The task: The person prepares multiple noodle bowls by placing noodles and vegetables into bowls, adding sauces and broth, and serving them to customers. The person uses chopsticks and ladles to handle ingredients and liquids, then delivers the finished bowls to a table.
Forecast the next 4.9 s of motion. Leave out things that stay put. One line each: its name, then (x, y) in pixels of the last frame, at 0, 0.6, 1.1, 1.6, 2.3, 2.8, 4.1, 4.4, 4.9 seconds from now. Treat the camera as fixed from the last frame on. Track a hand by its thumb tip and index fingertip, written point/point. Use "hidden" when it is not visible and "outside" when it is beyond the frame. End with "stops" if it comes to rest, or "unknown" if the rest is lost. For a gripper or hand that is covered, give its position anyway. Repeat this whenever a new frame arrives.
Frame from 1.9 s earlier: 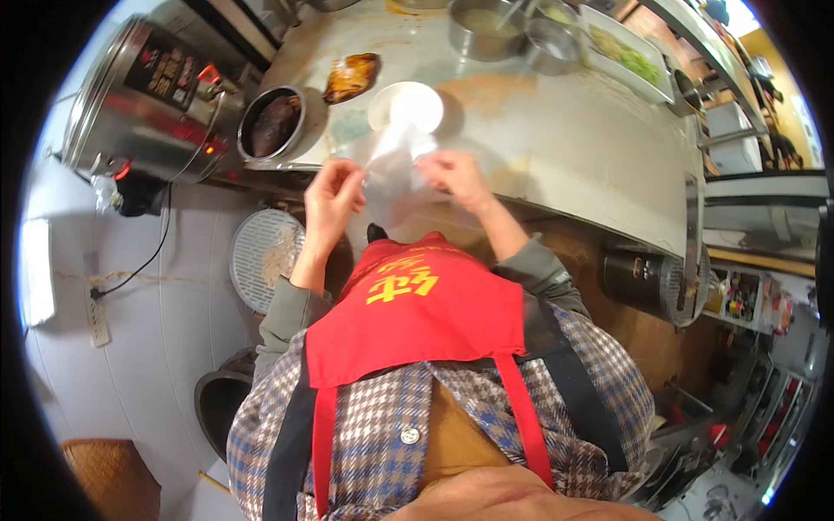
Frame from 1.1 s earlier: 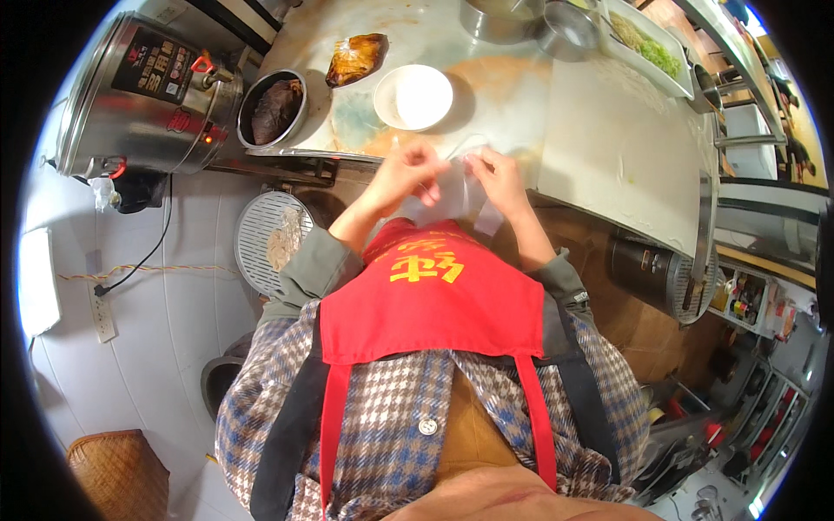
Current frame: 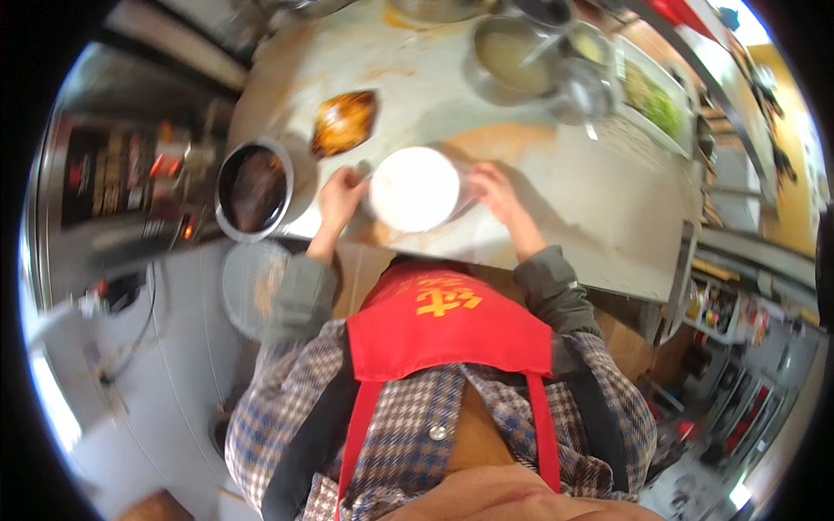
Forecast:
white bowl: (414, 189) (388, 191) (472, 195) (458, 202) (533, 194) (609, 147) (590, 172) (580, 182) (572, 174)
clear plastic bag: (416, 191) (374, 194) (462, 198) (460, 203) (534, 198) (609, 151) (589, 174) (579, 185) (571, 177)
pair of long chopsticks: hidden (607, 90) (680, 122) (659, 102) (661, 97) (649, 100) (678, 197) (642, 167) (669, 162)
bunch of wide white noodles: (625, 138) (625, 138) (625, 138) (625, 138) (625, 138) (625, 138) (625, 138) (618, 137) (653, 136)
portion of bean sprouts and greens: hidden hidden hidden hidden hidden (626, 101) (593, 168) (584, 179) (577, 173)
left hand: (364, 183)/(355, 179) (405, 203)/(404, 169) (487, 202)/(490, 177) (441, 227)/(411, 223) (530, 220)/(515, 199) (609, 158)/(591, 147) (584, 183)/(566, 161) (571, 196)/(555, 176) (571, 192)/(549, 176)
right hand: (474, 177)/(472, 170) (627, 99)/(625, 89) (692, 119)/(685, 118) (671, 100)/(665, 103) (673, 91)/(667, 95) (655, 94)/(650, 96) (693, 193)/(687, 192) (647, 170)/(643, 169) (675, 162)/(671, 158)

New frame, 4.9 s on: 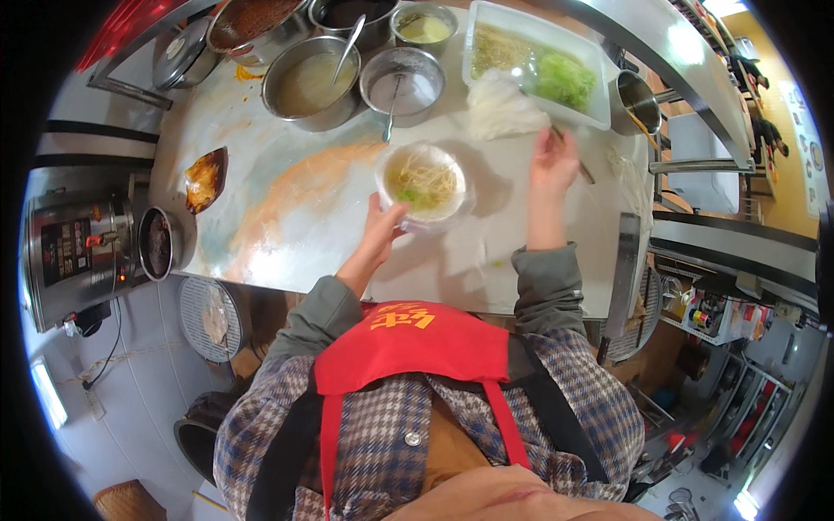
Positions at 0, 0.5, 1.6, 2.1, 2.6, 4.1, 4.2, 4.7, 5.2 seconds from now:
white bowl: (422, 182) (446, 161) (484, 145) (438, 175) (365, 193) (363, 167) (365, 161) (370, 148) (373, 135)
clear plastic bag: (422, 186) (446, 164) (483, 148) (439, 177) (367, 197) (366, 172) (368, 166) (374, 152) (376, 139)
pair of long chopsticks: (560, 138) (507, 132) (624, 107) (605, 127) stops
long thin metal spoon: (394, 107) (394, 107) (394, 107) (394, 107) (440, 79) (455, 98) (497, 73) (455, 37) (475, 59)
bunch of wide white noodles: (502, 108) (445, 162) (493, 141) (435, 175) (364, 192) (362, 166) (364, 160) (369, 144) (372, 133)
portion of shredded lettuce: hidden hidden (550, 87) (443, 172) (372, 190) (369, 163) (372, 160) (377, 148) (376, 132)
left hand: (407, 206)/(393, 191) (434, 192)/(418, 164) (468, 161)/(457, 147) (416, 199)/(409, 177) (350, 226)/(337, 204) (343, 197)/(333, 179) (344, 193)/(336, 173) (346, 180)/(340, 162) (347, 167)/(353, 157)
right hand: (570, 137)/(562, 133) (502, 116)/(500, 128) (628, 96)/(620, 101) (569, 139)/(572, 141) (445, 82)/(444, 79) (510, 87)/(498, 88) (520, 72)/(508, 71) (479, 31)/(473, 35) (518, 66)/(507, 62)

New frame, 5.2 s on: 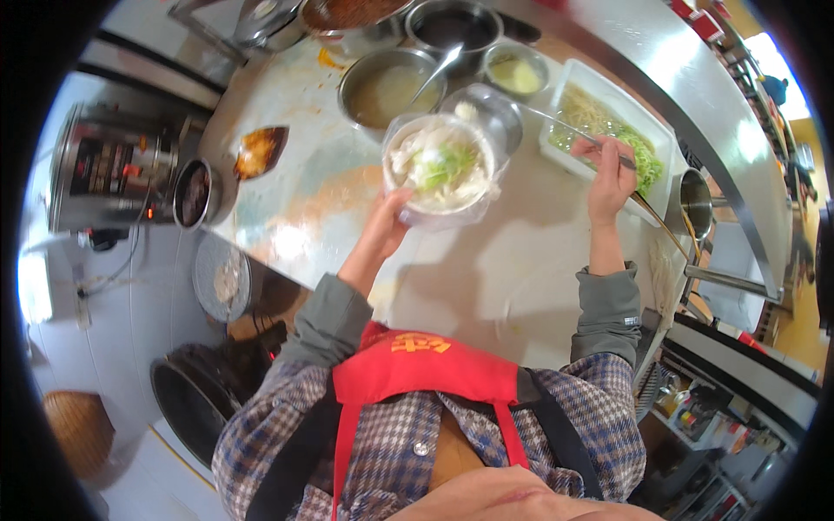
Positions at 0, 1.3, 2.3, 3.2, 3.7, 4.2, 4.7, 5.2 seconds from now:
white bowl: (439, 165) (341, 157) (335, 144) (308, 125) (307, 110) (316, 84) (324, 74) (326, 75)
clear plastic bag: (440, 171) (342, 161) (336, 148) (309, 128) (308, 112) (317, 87) (325, 77) (326, 78)
long thin metal spoon: (560, 125) hidden (482, 162) (482, 162) (482, 162) hidden hidden hidden
steel ladle: (437, 74) (352, 117) (465, 46) (370, 123) stops
chili sauce ladle: hidden hidden hidden (384, 15) (321, 18) (358, 8) (326, 32) (349, 37)
bunch of wide white noodles: (439, 165) (340, 157) (335, 143) (307, 123) (306, 108) (315, 84) (324, 74) (326, 76)
portion of shredded lettuce: (443, 165) (344, 163) (340, 146) (313, 126) (311, 110) (320, 83) (327, 72) (324, 85)
left hand: (405, 191)/(413, 181) (309, 171)/(323, 155) (298, 160)/(315, 145) (278, 144)/(289, 131) (279, 129)/(290, 120) (289, 99)/(302, 96) (301, 88)/(309, 87) (301, 91)/(310, 87)
right hand: (599, 145)/(590, 138) (418, 110)/(412, 111) (505, 52)/(503, 54) (385, 31)/(405, 24) (336, 25)/(338, 30) outside (368, 33)/(363, 33) (396, 44)/(389, 40)

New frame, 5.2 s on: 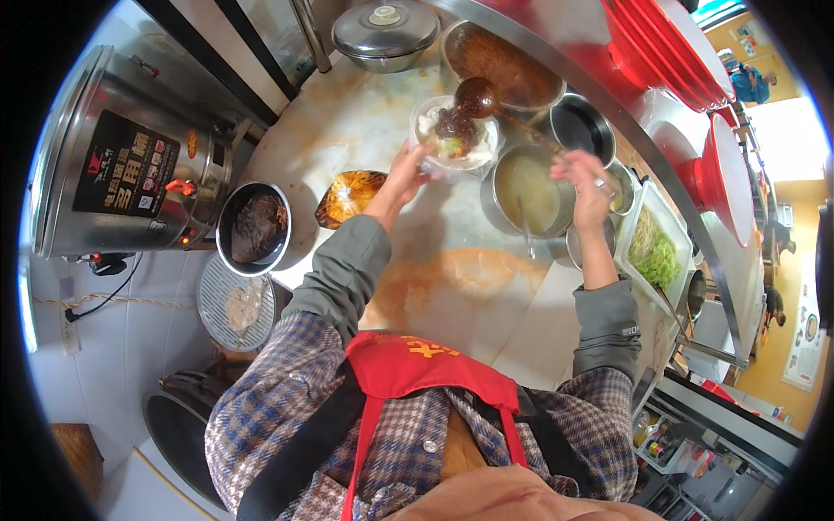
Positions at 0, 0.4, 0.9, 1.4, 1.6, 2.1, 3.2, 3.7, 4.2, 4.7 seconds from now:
white bowl: (455, 135) (395, 160) (255, 219) (247, 208) (247, 207) stops
clear plastic bag: (455, 139) (398, 163) (261, 219) (253, 208) stops
chili sauce ladle: (532, 132) (509, 81) (450, 106) (450, 106) (450, 106) hidden hidden hidden hidden hidden
bunch of wide white noodles: (455, 137) (396, 160) (258, 217) (251, 206) (252, 205) stops
red tap handle: (179, 188) (179, 188) (183, 180) (208, 176) (209, 175) (207, 180) (202, 179) (200, 180) (196, 179) (192, 163)
left hand: (427, 146)/(428, 138) (364, 186)/(369, 171) (253, 247)/(250, 234) (251, 236)/(244, 224) stops
right hand: (578, 167)/(570, 157) (543, 99)/(535, 91) (192, 190)/(179, 164) (239, 179)/(207, 177) (244, 180)/(209, 176) (227, 182)/(207, 177) (214, 181)/(195, 174) (212, 182)/(194, 175) (209, 181)/(199, 175) (219, 173)/(208, 153)

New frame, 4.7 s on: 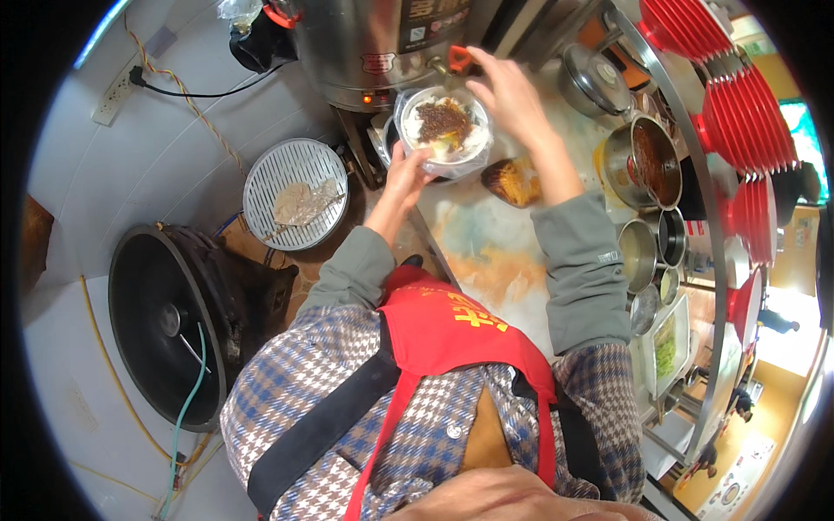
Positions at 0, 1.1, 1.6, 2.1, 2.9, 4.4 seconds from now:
white bowl: (444, 126) (459, 128) (479, 173) (515, 272) (515, 279) (515, 279)
clear plastic bag: (444, 130) (456, 130) (472, 173) (505, 267) (522, 282) (522, 272)
bunch of wide white noodles: (444, 128) (458, 127) (476, 171) (513, 269) hidden hidden
left hand: (428, 152)/(419, 136) (442, 148)/(431, 137) (449, 193)/(445, 172) (486, 268)/(493, 254) (530, 279)/(539, 248) (535, 263)/(536, 262)
right hand: (476, 88)/(480, 66) (469, 72)/(470, 68) (541, 192)/(535, 188) (570, 305)/(562, 294) (566, 284)/(552, 276) (547, 320)/(546, 318)

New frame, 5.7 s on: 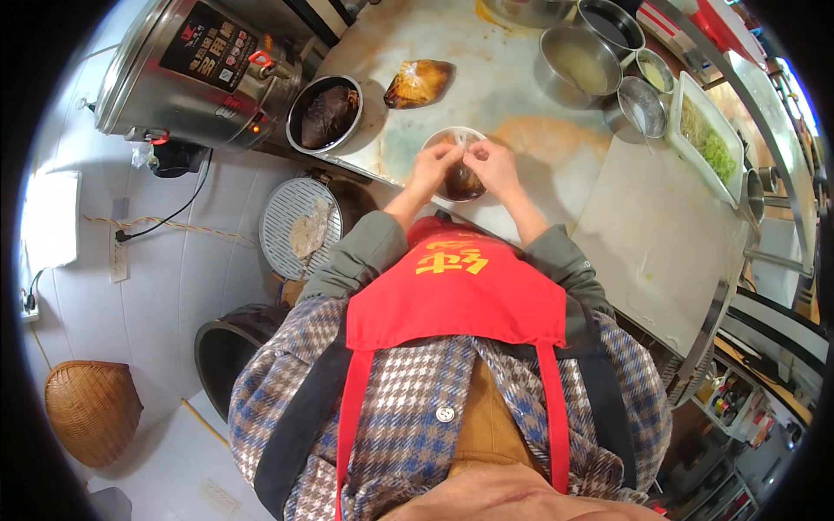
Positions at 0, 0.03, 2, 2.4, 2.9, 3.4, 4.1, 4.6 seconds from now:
white bowl: (457, 165) (457, 165) (523, 172) (517, 174) stops
clear plastic bag: (459, 167) (459, 166) (405, 127) stops
clear plastic bag: hidden hidden hidden (410, 171) (486, 256) (476, 227) (507, 177) (509, 178)
left hand: (459, 150)/(462, 154) (460, 151)/(462, 154) (80, 188)/(77, 181) (418, 199)/(426, 185) (461, 206)/(486, 202) (507, 235)/(493, 227) (483, 139)/(479, 145) (490, 171)/(489, 160)
right hand: (466, 155)/(471, 154) (466, 155)/(472, 154) (536, 177)/(561, 169) (526, 203)/(529, 190) (532, 241)/(526, 238) (517, 228)/(523, 221) (546, 172)/(549, 178) (687, 218)/(687, 216)

